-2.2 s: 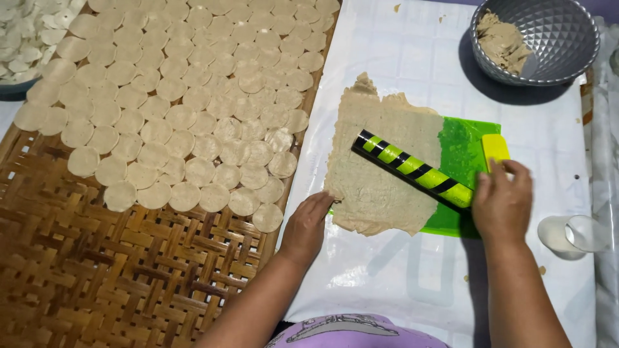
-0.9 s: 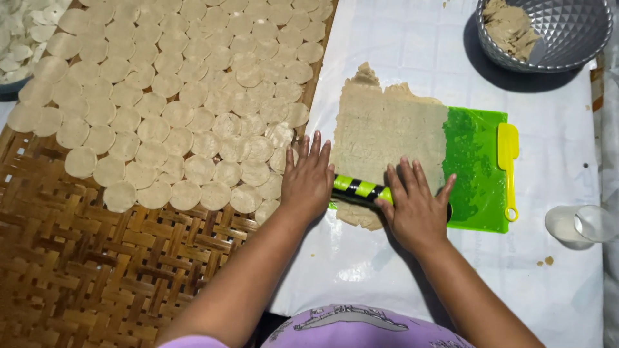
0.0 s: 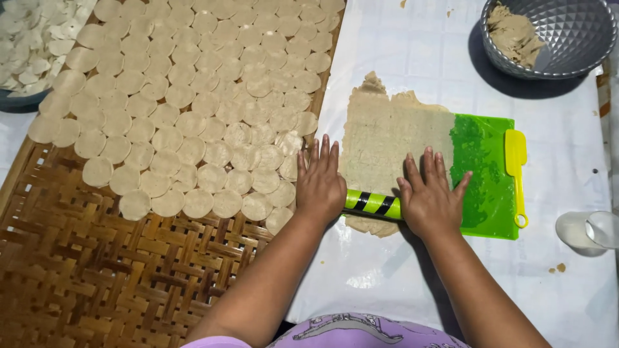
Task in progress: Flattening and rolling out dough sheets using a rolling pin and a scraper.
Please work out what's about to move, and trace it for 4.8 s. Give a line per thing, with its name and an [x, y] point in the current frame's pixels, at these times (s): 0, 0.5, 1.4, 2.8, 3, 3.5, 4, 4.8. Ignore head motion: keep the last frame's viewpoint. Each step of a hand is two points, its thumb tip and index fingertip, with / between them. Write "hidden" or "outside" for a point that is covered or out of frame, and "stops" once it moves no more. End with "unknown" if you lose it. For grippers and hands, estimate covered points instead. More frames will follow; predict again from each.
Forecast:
green and black striped rolling pin: [377, 204] [379, 229] [396, 216] [400, 235] [401, 236] [399, 239] stops
yellow plastic scraper: [516, 174] [516, 174] [516, 174] [470, 104] [438, 100] [374, 96] [467, 108] [467, 89]
beige dough scrap: hidden hidden hidden hidden hidden hidden [365, 89] [353, 83]
left hand: [335, 176]/[332, 141] [341, 232]/[326, 197] [375, 206]/[366, 179] [389, 212]/[375, 188] [388, 211]/[374, 187] [384, 211]/[374, 186] [354, 132]/[349, 118] [354, 76]/[354, 64]
right hand: [401, 180]/[409, 157] [395, 244]/[408, 210] [428, 221]/[440, 190] [468, 109]/[466, 107] [430, 107]/[434, 105] [369, 102]/[372, 100] [452, 108]/[468, 110] [460, 89]/[471, 98]

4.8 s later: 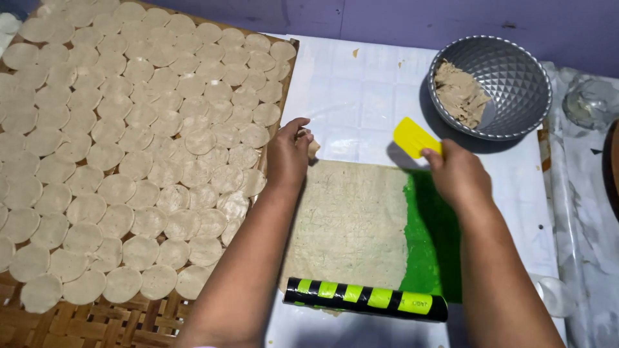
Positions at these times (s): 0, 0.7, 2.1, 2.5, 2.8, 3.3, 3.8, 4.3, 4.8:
green and black striped rolling pin: [366, 300] [366, 300] [358, 250] [356, 256] stops
yellow plastic scraper: [431, 151] [506, 220] [424, 326] [347, 313] [361, 317] [397, 328] [318, 321] [520, 262] [530, 277]
translucent plastic cup: [549, 296] [549, 296] [549, 296] [549, 296] [549, 296] [549, 296] [549, 296] [549, 296] [512, 316]
beige dough scrap: [311, 148] hidden [411, 213] stops
beige dough scrap: hidden hidden hidden outside outside outside outside outside [317, 319]
left hand: [313, 138]/[313, 124] [439, 214]/[438, 181] [284, 268]/[284, 253] [263, 321]/[266, 308] [276, 330]/[269, 315] [302, 336]/[281, 318] [285, 330]/[280, 309] [273, 317]/[273, 302] [303, 291]/[303, 269]
right hand: [425, 152]/[436, 159] [505, 239]/[512, 211] [417, 328]/[421, 321] [341, 317]/[349, 316] [350, 323]/[367, 311] [379, 329]/[402, 326] [311, 328]/[326, 313] [531, 280]/[530, 264] [516, 326]/[520, 332]

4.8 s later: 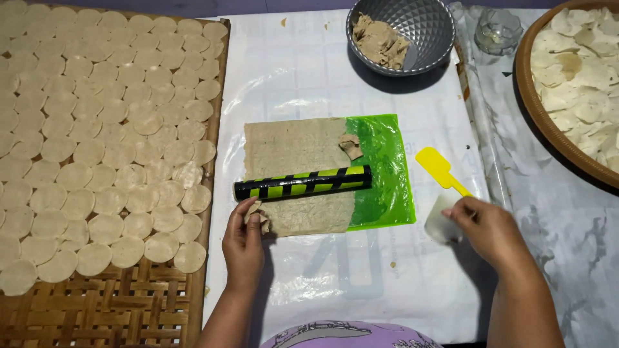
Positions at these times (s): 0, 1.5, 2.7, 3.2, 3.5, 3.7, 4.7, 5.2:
green and black striped rolling pin: [303, 184] [431, 152] [348, 138] [349, 139] [349, 147] [353, 150] [345, 149] [352, 168]
translucent plastic cup: [446, 218] [469, 130] stops
beige dough scrap: [258, 217] [353, 183] stops
left hand: [256, 215]/[254, 198] [349, 160]/[348, 147] [319, 110]/[313, 92] [318, 108]/[310, 85] [320, 125]/[309, 101] [322, 115]/[306, 90] [316, 115]/[301, 94] [325, 184]/[320, 157]
right hand: [444, 220]/[451, 227] [441, 190]/[456, 163] [367, 124]/[372, 110] [367, 120]/[373, 106] [370, 134]/[379, 116] [374, 115]/[381, 98] [363, 114]/[373, 94] [370, 182]/[363, 154]

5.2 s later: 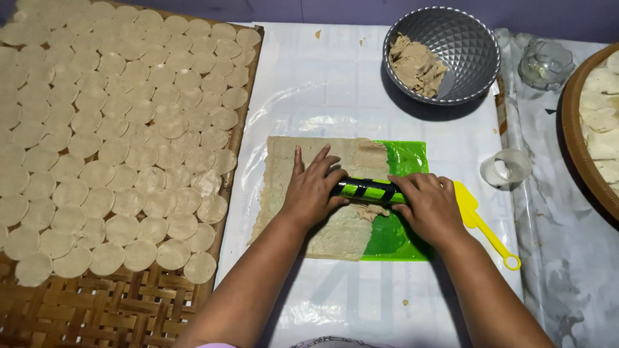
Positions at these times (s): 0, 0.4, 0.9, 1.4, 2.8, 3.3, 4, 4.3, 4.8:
green and black striped rolling pin: [377, 191] [377, 203] [376, 172] [375, 199] [371, 253] [369, 252] [369, 263] [370, 238] [378, 195]
left hand: [347, 204]/[344, 174] [352, 201]/[344, 180] [348, 125]/[330, 100] [339, 179]/[335, 153] [328, 258]/[331, 229] [338, 261]/[333, 233] [338, 269]/[337, 244] [335, 245]/[331, 219] [348, 159]/[337, 132]
right hand: [394, 207]/[390, 177] [387, 205]/[404, 172] [397, 128]/[408, 113] [393, 183]/[397, 164] [396, 272]/[404, 239] [403, 270]/[403, 245] [388, 218]/[390, 214] [398, 258]/[399, 222] [401, 162]/[409, 137]

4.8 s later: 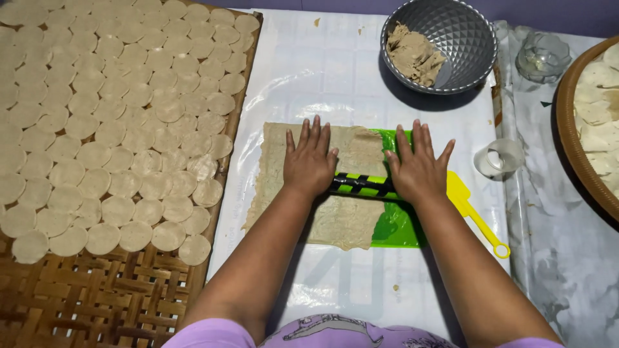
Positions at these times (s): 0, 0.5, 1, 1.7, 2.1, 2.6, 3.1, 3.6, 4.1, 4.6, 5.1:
green and black striped rolling pin: [366, 187] [360, 224] [356, 179] [355, 158] [360, 134] [365, 125] [359, 165] [347, 172] [347, 187] stops
yellow plastic scraper: [470, 211] [470, 211] [470, 211] [470, 211] [470, 211] [470, 211] [470, 211] [455, 191] [414, 142] [399, 121] [467, 188]
beige dough scrap: hidden hidden hidden hidden hidden hidden hidden hidden [363, 112] [363, 112] [374, 121]
left hand: [335, 150]/[326, 123] [324, 226]/[321, 199] [324, 151]/[317, 129] [328, 163]/[321, 134] [332, 101]/[327, 86] [336, 77]/[329, 57] [335, 148]/[331, 123] [325, 171]/[323, 141] [325, 198]/[321, 171] [332, 162]/[329, 144] [365, 120]/[370, 109]
right hand: [388, 154]/[397, 129] [378, 243]/[391, 207] [377, 154]/[386, 129] [369, 169]/[392, 140] [375, 108]/[388, 109] [385, 141]/[391, 119] [372, 175]/[379, 144] [442, 181]/[465, 168] [401, 140]/[404, 136] [386, 121]/[383, 120] [457, 188]/[474, 175]

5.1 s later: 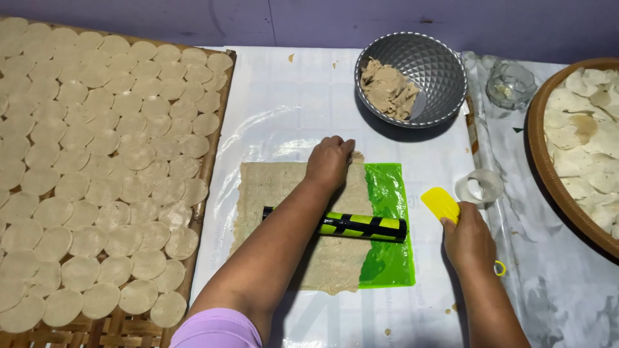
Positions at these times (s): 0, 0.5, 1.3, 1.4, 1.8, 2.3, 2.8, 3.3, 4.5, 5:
green and black striped rolling pin: [336, 224] [335, 220] [403, 238] [386, 246] [367, 258] [369, 226] [368, 248] [361, 270] [363, 191] [359, 222]
beige dough scrap: [356, 157] [312, 172] [366, 261] [369, 269] hidden hidden hidden hidden hidden hidden
left hand: [347, 156]/[351, 145] [313, 180]/[307, 168] [357, 259]/[355, 246] [329, 259]/[329, 242] [341, 254]/[334, 225] [340, 185]/[325, 158] [336, 224]/[319, 187] [330, 253]/[319, 222] [330, 149]/[313, 119] [339, 223]/[319, 180]
right hand: [444, 220]/[460, 207] [360, 240]/[357, 210] [435, 281]/[445, 249] [422, 286]/[430, 253] [386, 268]/[397, 235] [391, 189]/[401, 166] [390, 225]/[398, 197] [386, 263]/[391, 233] [380, 151]/[396, 138] [447, 227]/[458, 215]

